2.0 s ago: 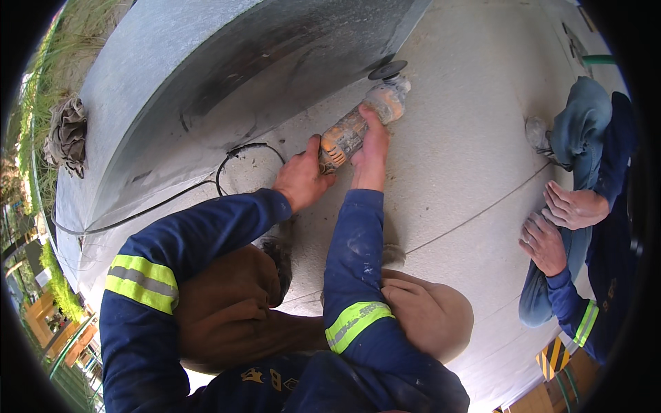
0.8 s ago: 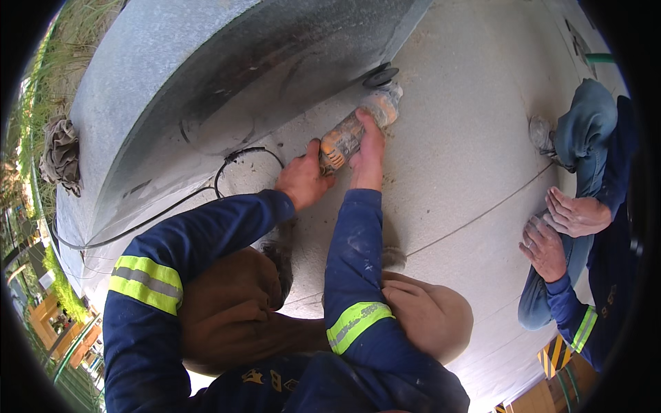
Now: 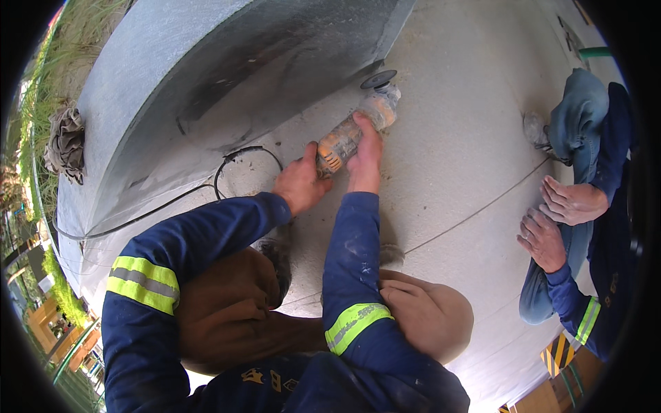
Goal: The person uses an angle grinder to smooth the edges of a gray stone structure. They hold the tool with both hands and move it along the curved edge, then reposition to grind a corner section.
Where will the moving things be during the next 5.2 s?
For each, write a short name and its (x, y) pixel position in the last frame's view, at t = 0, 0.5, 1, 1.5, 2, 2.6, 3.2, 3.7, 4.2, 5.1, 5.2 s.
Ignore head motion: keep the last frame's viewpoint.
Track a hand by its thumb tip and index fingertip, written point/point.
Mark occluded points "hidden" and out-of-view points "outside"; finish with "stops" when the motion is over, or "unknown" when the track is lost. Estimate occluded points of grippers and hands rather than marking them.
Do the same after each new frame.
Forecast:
dusty orange angle grinder: (357, 126) (355, 121) (355, 121) (355, 122) (356, 122) (354, 122) (356, 121) (355, 117) (354, 118) (372, 137) (369, 134)
right hand: (359, 113)/(356, 111) (355, 110)/(353, 109) (356, 110)/(353, 109) (355, 109)/(352, 108) (356, 109)/(353, 108) (355, 110)/(351, 109) (356, 109)/(353, 108) (356, 106)/(356, 104) (357, 106)/(354, 105) (377, 122)/(378, 117) (373, 119)/(374, 114)

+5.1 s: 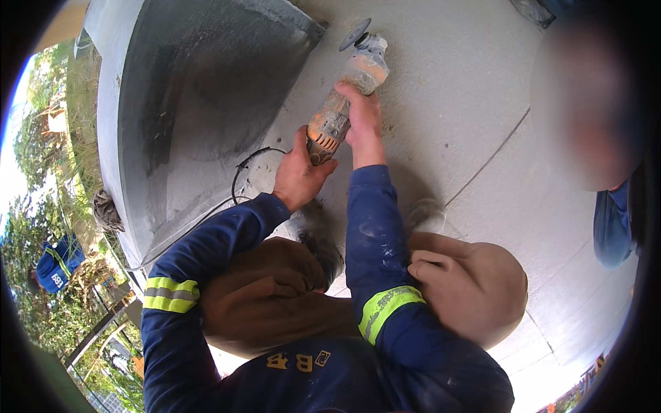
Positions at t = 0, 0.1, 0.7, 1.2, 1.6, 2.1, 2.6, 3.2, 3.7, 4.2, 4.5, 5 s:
dusty orange angle grinder: (346, 97) (343, 95) (334, 89) (335, 85) (335, 85) (331, 89) (328, 89) (326, 88) (329, 89) (329, 87) (326, 88) (332, 87)
left hand: (334, 162)/(305, 126) (331, 160)/(303, 126) (329, 152)/(301, 124) (329, 150)/(303, 123) (328, 150)/(302, 122) (325, 154)/(298, 126) (325, 153)/(299, 126) (319, 156)/(293, 128) (323, 155)/(297, 128) (321, 153)/(298, 126) (319, 156)/(296, 128) (325, 151)/(301, 124)
right hand: (340, 81)/(348, 74) (336, 80)/(343, 74) (330, 76)/(334, 75) (332, 75)/(337, 74) (329, 78)/(338, 74) (328, 78)/(332, 77) unknown

